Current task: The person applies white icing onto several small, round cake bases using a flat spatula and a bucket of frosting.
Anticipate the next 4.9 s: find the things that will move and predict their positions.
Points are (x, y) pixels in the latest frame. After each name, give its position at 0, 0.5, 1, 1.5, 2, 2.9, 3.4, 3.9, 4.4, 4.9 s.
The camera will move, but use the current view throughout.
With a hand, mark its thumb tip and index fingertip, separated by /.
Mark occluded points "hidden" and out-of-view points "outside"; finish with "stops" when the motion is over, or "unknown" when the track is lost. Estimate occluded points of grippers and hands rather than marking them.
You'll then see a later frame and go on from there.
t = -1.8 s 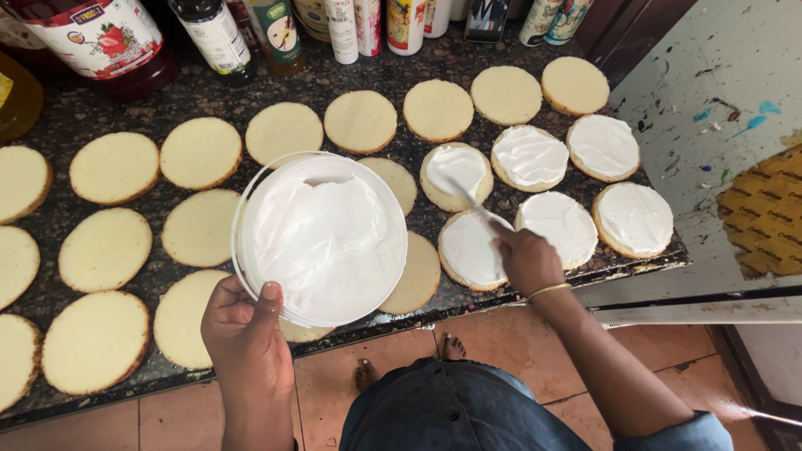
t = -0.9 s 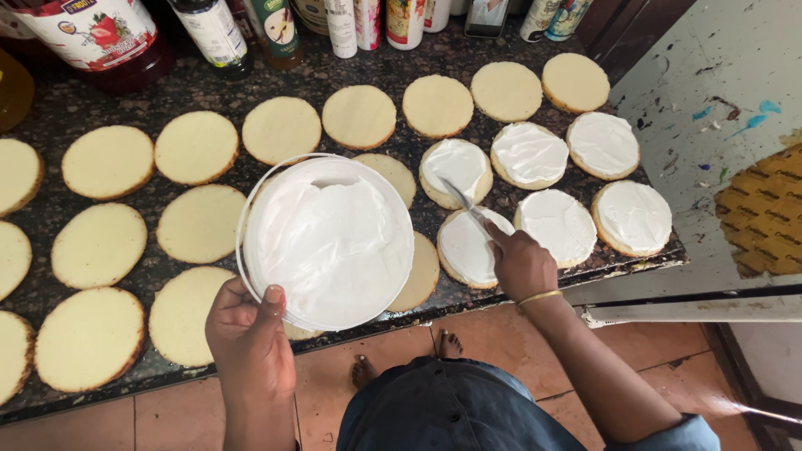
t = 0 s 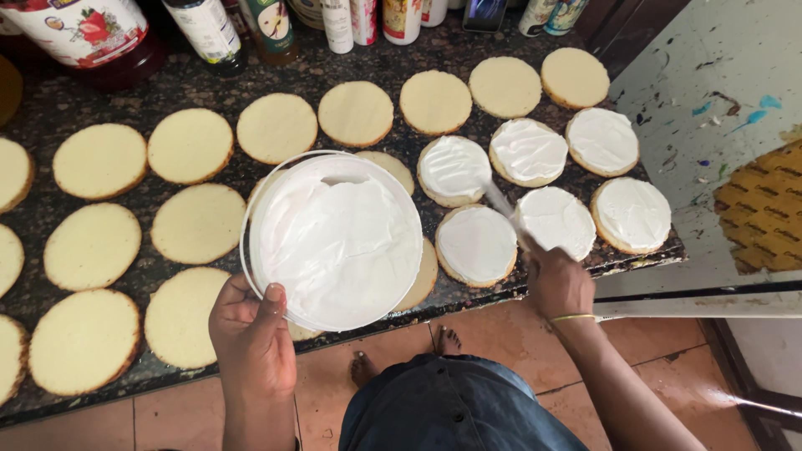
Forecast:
white plastic frosting bucket: (336, 242) (330, 235) (366, 248) (354, 235) (366, 240) (369, 245) (353, 218) (334, 210) (346, 215) (355, 227)
flat metal icing spatula: (521, 233) (477, 253) (465, 251) (451, 299) (469, 285) (457, 289) (450, 332) (433, 284) (468, 283) (456, 287)
left hand: (279, 287)/(268, 279) (275, 287)/(263, 274) (348, 298)/(328, 281) (333, 312)/(308, 296) (342, 304)/(319, 289) (352, 303)/(329, 291) (339, 272)/(318, 263) (331, 269)/(304, 261) (334, 275)/(313, 262) (339, 284)/(317, 270)
right hand: (527, 261)/(522, 241) (498, 277)/(488, 251) (520, 281)/(474, 248) (482, 316)/(449, 293) (501, 299)/(472, 280) (480, 303)/(452, 288) (465, 336)/(435, 324) (448, 312)/(443, 278) (506, 306)/(481, 279) (481, 309)/(459, 286)

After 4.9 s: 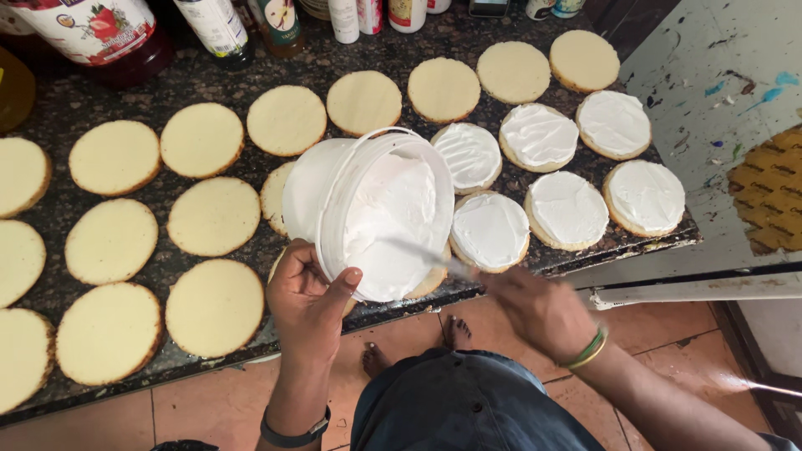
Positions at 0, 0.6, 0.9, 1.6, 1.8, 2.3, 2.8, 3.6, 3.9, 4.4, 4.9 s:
white plastic frosting bucket: (371, 214) (352, 243) (350, 244) (242, 234) (227, 253) (228, 253) (232, 250) (260, 251) (264, 252) (271, 259) (273, 262)
flat metal icing spatula: (471, 273) (431, 321) (444, 347) (445, 280) (452, 263) (436, 295) (442, 289) (451, 293) (438, 303) (453, 292) (461, 282)
left hand: (357, 271)/(335, 258) (335, 289)/(317, 276) (352, 295)/(332, 283) (203, 295)/(188, 284) (180, 314)/(168, 305) (177, 319)/(173, 305) (181, 317)/(179, 305) (207, 309)/(202, 297) (212, 313)/(205, 299) (216, 318)/(210, 305) (212, 323)/(208, 307)
right hand: (497, 294)/(474, 272) (464, 342)/(443, 314) (458, 358)/(435, 337) (461, 299)/(444, 276) (465, 285)/(445, 260) (458, 319)/(449, 291) (453, 305)/(435, 283) (460, 312)/(446, 287) (459, 321)/(440, 297) (465, 307)/(452, 286) (475, 306)/(464, 279)

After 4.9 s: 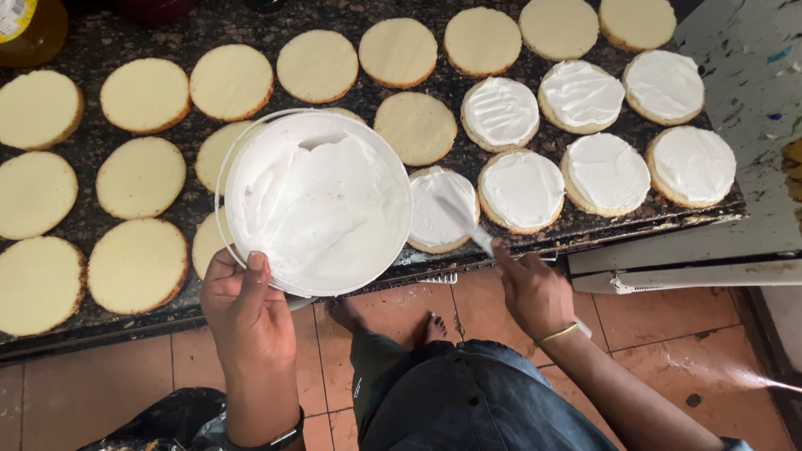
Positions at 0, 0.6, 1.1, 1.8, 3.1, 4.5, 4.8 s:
white plastic frosting bucket: (317, 203) (321, 204) (340, 201) (380, 209) (332, 195) (321, 190) (289, 209)
flat metal icing spatula: (491, 247) (472, 259) (505, 253) (448, 286) (492, 241) (482, 238) (467, 154)
left hand: (258, 256)/(252, 242) (260, 256)/(256, 241) (308, 260)/(280, 235) (382, 267)/(352, 258) (337, 258)/(312, 248) (291, 250)/(271, 239) (257, 265)/(238, 259)
right hand: (504, 272)/(495, 244) (480, 277)/(468, 251) (521, 293)/(511, 266) (489, 301)/(459, 280) (522, 264)/(508, 244) (491, 257)/(480, 264) (477, 174)/(471, 151)

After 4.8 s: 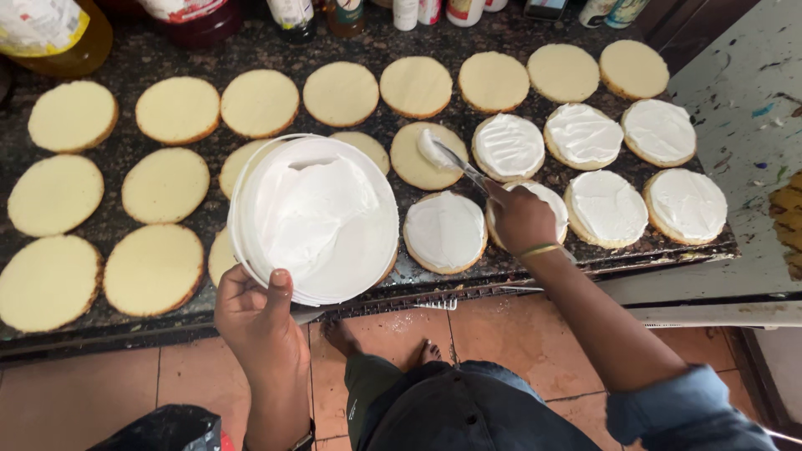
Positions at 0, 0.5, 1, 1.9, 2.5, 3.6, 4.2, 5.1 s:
white plastic frosting bucket: (316, 220) (315, 224) (322, 227) (339, 232) (329, 227) (346, 233) (348, 231) (391, 223)
flat metal icing spatula: (481, 180) (471, 173) (476, 176) (496, 188) (505, 207) (506, 204) (488, 229) (449, 235)
left hand: (283, 272)/(264, 265) (275, 280)/(258, 267) (274, 279)/(263, 265) (288, 278)/(275, 265) (270, 277)/(268, 264) (284, 278)/(279, 265) (289, 274)/(283, 260) (333, 264)/(326, 257)
right hand: (490, 199)/(485, 178) (481, 192)/(471, 173) (485, 195)/(471, 176) (500, 210)/(493, 192) (515, 233)/(502, 207) (503, 219)/(496, 197) (500, 245)/(493, 224) (463, 266)/(458, 238)

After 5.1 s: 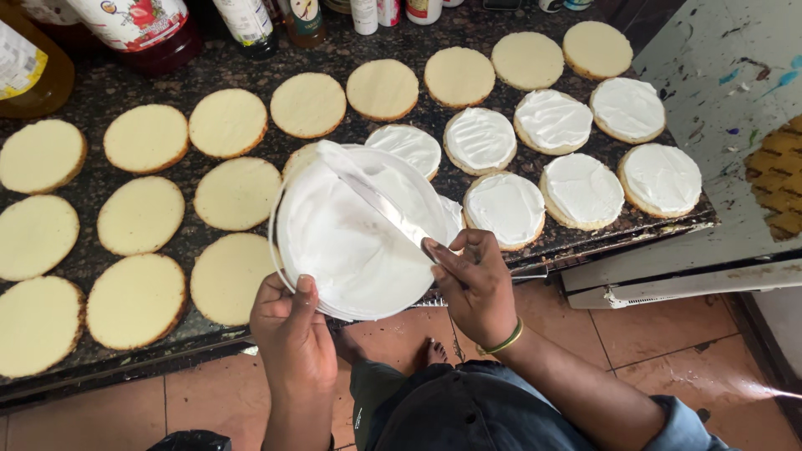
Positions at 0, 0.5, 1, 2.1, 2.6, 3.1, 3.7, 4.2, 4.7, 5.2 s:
white plastic frosting bucket: (361, 232) (252, 208) (321, 221) (360, 241) (345, 203) (363, 227) (370, 242) (355, 238) (246, 246) (156, 260)
flat metal icing spatula: (420, 238) (490, 289) (454, 303) (441, 297) (432, 271) (485, 250) (443, 306) (444, 318) (435, 277) (397, 288)
left hand: (306, 279)/(300, 272) (205, 288)/(205, 276) (267, 291)/(261, 273) (356, 279)/(334, 271) (346, 254)/(326, 250) (370, 284)/(347, 277) (370, 290)/(349, 282) (350, 284)/(328, 278) (202, 312)/(196, 304) (91, 347)/(107, 320)
right hand: (438, 267)/(429, 240) (510, 318)/(503, 293) (477, 321)/(464, 323) (478, 307)/(451, 291) (451, 302)/(446, 272) (507, 269)/(468, 251) (469, 315)/(442, 291) (462, 325)/(437, 311) (447, 308)/(435, 284) (410, 307)/(393, 284)

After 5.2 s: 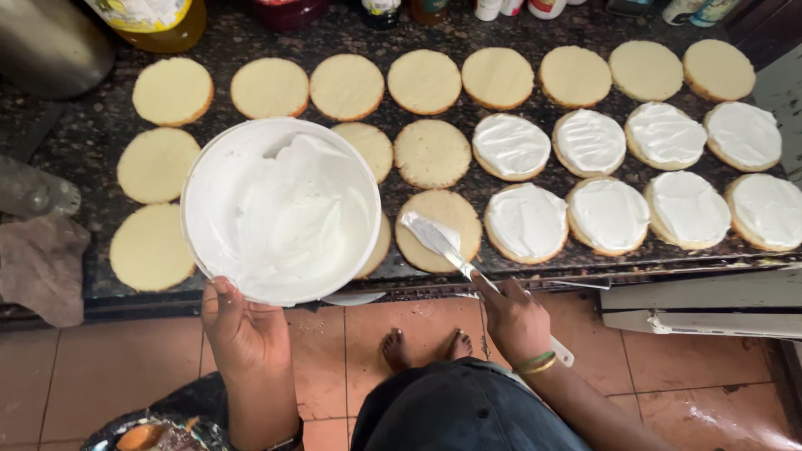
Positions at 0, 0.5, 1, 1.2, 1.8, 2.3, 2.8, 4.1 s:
white plastic frosting bucket: (281, 212) (288, 199) (295, 198) (296, 199) (280, 208) (292, 205) (296, 214) (358, 242)
flat metal icing spatula: (476, 276) (494, 263) (480, 308) (480, 306) (470, 289) (495, 300) (478, 258) (442, 301)
left hand: (224, 284)/(228, 262) (224, 259)/(232, 217) (230, 247)/(242, 211) (231, 247)/(240, 212) (214, 259)/(222, 222) (225, 253)/(236, 216) (229, 264)/(237, 234) (352, 307)/(324, 288)
right hand: (486, 296)/(474, 271) (500, 293)/(487, 268) (491, 329)/(486, 304) (493, 334)/(491, 305) (475, 305)/(468, 279) (498, 330)/(497, 313) (482, 287)/(479, 256) (472, 318)/(437, 294)

